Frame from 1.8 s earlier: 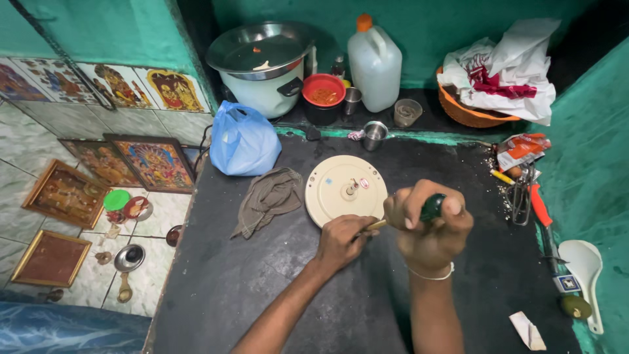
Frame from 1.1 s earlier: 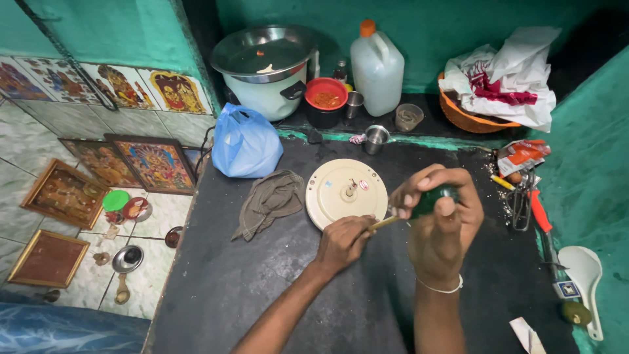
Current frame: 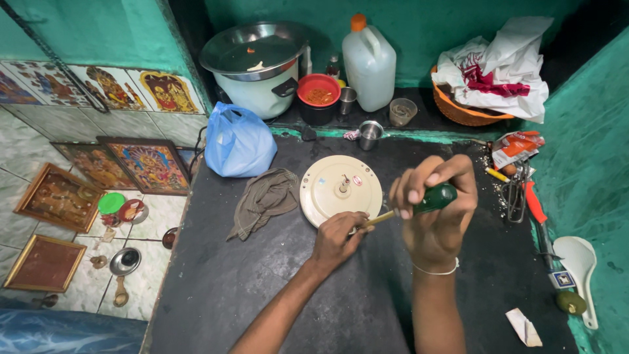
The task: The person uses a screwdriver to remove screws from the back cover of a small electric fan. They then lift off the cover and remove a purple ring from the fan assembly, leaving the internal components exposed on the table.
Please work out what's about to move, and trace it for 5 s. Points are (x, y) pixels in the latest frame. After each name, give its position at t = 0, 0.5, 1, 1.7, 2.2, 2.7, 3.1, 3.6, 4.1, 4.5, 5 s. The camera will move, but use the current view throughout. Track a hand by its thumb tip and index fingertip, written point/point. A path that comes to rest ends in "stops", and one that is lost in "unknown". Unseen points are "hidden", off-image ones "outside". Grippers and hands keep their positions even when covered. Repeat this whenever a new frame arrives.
green-handled screwdriver with yellow shaft: (403, 210) (403, 214) (406, 212) (407, 210) (406, 204) (401, 201) (400, 197) (395, 199) (392, 208) (394, 202) (396, 207)
left hand: (369, 228)/(364, 222) (365, 227)/(366, 219) (365, 228)/(367, 217) (363, 229)/(366, 217) (355, 230)/(361, 216) (348, 230)/(348, 221) (348, 232)/(346, 221) (354, 233)/(347, 217) (356, 233)/(346, 217) stops
right hand: (472, 214)/(432, 188) (458, 225)/(433, 187) (503, 211)/(443, 187) (463, 218)/(437, 185) (471, 203)/(401, 181) (442, 204)/(429, 161) (463, 176)/(414, 172) (436, 200)/(426, 173) (456, 192)/(409, 177) (447, 199)/(415, 177) (437, 209)/(429, 171)

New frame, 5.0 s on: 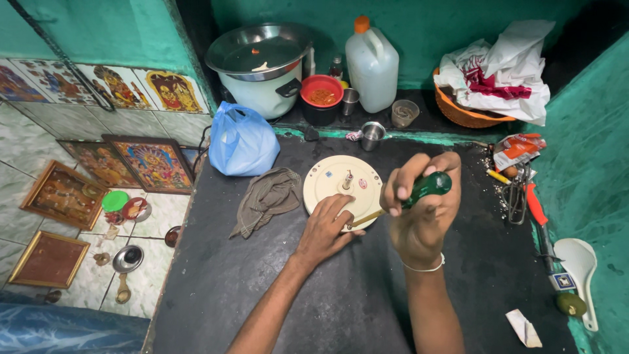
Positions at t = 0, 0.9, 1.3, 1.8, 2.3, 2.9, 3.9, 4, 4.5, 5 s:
green-handled screwdriver with yellow shaft: (397, 206) (403, 198) (399, 203) (400, 199) (401, 200) (404, 205) (389, 231) (380, 247) (376, 241) (376, 241)
small metal screw: (349, 226) (349, 226) (348, 227) (349, 228) (348, 227) (347, 230) (326, 208) (320, 200) (326, 204) (351, 216)
left hand: (362, 235)/(348, 221) (363, 235)/(348, 221) (362, 234)/(348, 221) (364, 235)/(348, 223) (362, 233)/(346, 222) (354, 234)/(347, 222) (340, 208)/(331, 205) (328, 200)/(316, 198) (317, 205)/(318, 203) (339, 212)/(337, 207)
right hand: (437, 208)/(430, 172) (444, 194)/(435, 175) (462, 190)/(415, 175) (457, 184)/(413, 176) (449, 191)/(430, 170) (466, 199)/(429, 182) (344, 234)/(338, 214) (324, 253)/(322, 233) (342, 220)/(342, 213) (360, 215)/(357, 209)

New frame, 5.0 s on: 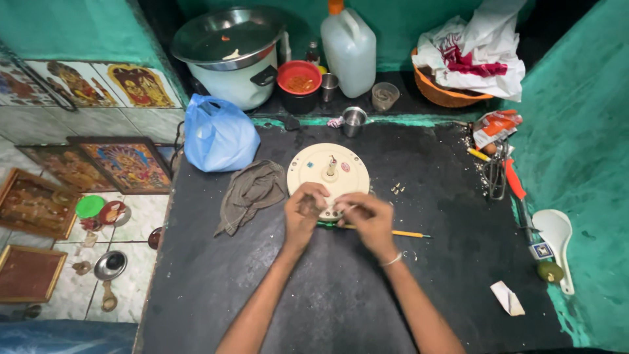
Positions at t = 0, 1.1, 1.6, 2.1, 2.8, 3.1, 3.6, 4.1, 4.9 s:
green-handled screwdriver with yellow shaft: (368, 229) (368, 229) (368, 229) (368, 229) (359, 242) (353, 238) (433, 148) (405, 175) (374, 179)
small metal screw: (335, 206) (402, 195) (398, 194) hidden hidden hidden hidden hidden hidden
left hand: (321, 205)/(319, 200) (284, 189)/(283, 195) (284, 192)/(286, 196) (297, 192)/(292, 184) (305, 190)/(299, 175) (306, 189)/(300, 178) (326, 200)/(325, 188) (316, 195)/(319, 183) (321, 198)/(323, 186)
right hand: (343, 207)/(340, 200) (404, 203)/(406, 194) (400, 201)/(401, 190) (388, 185)/(394, 192) (346, 248)/(345, 237) (348, 244)/(342, 237) (440, 156)/(433, 130) (474, 181)/(421, 179) (429, 167)/(387, 180)

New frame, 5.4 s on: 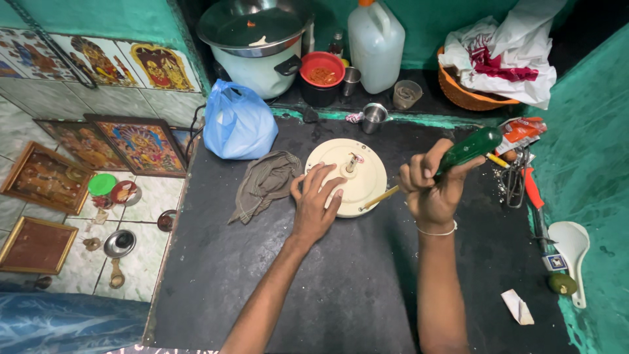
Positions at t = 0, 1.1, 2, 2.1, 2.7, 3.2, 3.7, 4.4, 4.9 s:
green-handled screwdriver with yellow shaft: (428, 176) (417, 178) (424, 193) (422, 194) (424, 202) (416, 187) (415, 192) (433, 181) (422, 208)
round cream fan motor housing: (346, 178) (347, 177) (343, 173) (342, 173) (343, 172) (342, 171) (334, 173) (337, 172) (334, 187)
left hand: (341, 193)/(343, 182) (365, 214)/(365, 206) (364, 214)/(366, 205) (364, 213)/(365, 204) (364, 212)/(364, 206) (369, 211)/(367, 201) (367, 211)/(370, 192) (356, 155)/(349, 143) (344, 175)/(346, 159)
right hand: (483, 162)/(433, 172) (475, 175)/(430, 144) (492, 173)/(448, 200) (487, 176)/(447, 200) (500, 192)/(451, 210) (481, 163)/(433, 191) (483, 172)/(436, 202) (508, 154)/(454, 192) (488, 191)/(441, 222)

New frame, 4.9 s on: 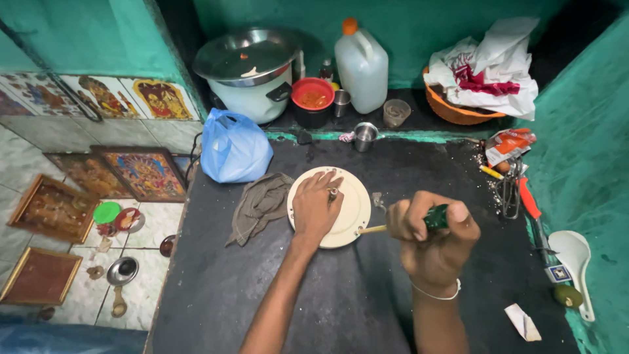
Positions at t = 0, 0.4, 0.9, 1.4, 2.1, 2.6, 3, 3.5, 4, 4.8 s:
green-handled screwdriver with yellow shaft: (408, 224) (416, 215) (411, 224) (409, 206) (422, 202) (405, 211) (409, 203) (391, 199) (394, 199) (397, 204)
right hand: (462, 205)/(424, 237) (491, 192)/(437, 219) (473, 199)/(438, 236) (482, 190)/(420, 210) (517, 172)/(454, 179) (491, 204)/(430, 185) (478, 164)/(426, 188) (442, 189)/(414, 174) (444, 200)/(424, 170) (437, 203)/(424, 176)

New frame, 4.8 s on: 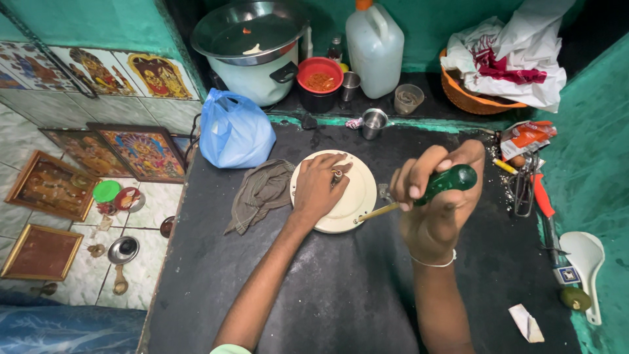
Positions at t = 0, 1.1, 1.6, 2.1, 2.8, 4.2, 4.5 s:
green-handled screwdriver with yellow shaft: (413, 199) (412, 189) (405, 191) (404, 189) (400, 187) (394, 181) (407, 179)
right hand: (460, 201)/(445, 168) (479, 177)/(438, 165) (449, 183)/(430, 157) (445, 189)/(426, 151) (444, 180)/(420, 155) (425, 172)/(408, 149) (451, 155)/(417, 156)

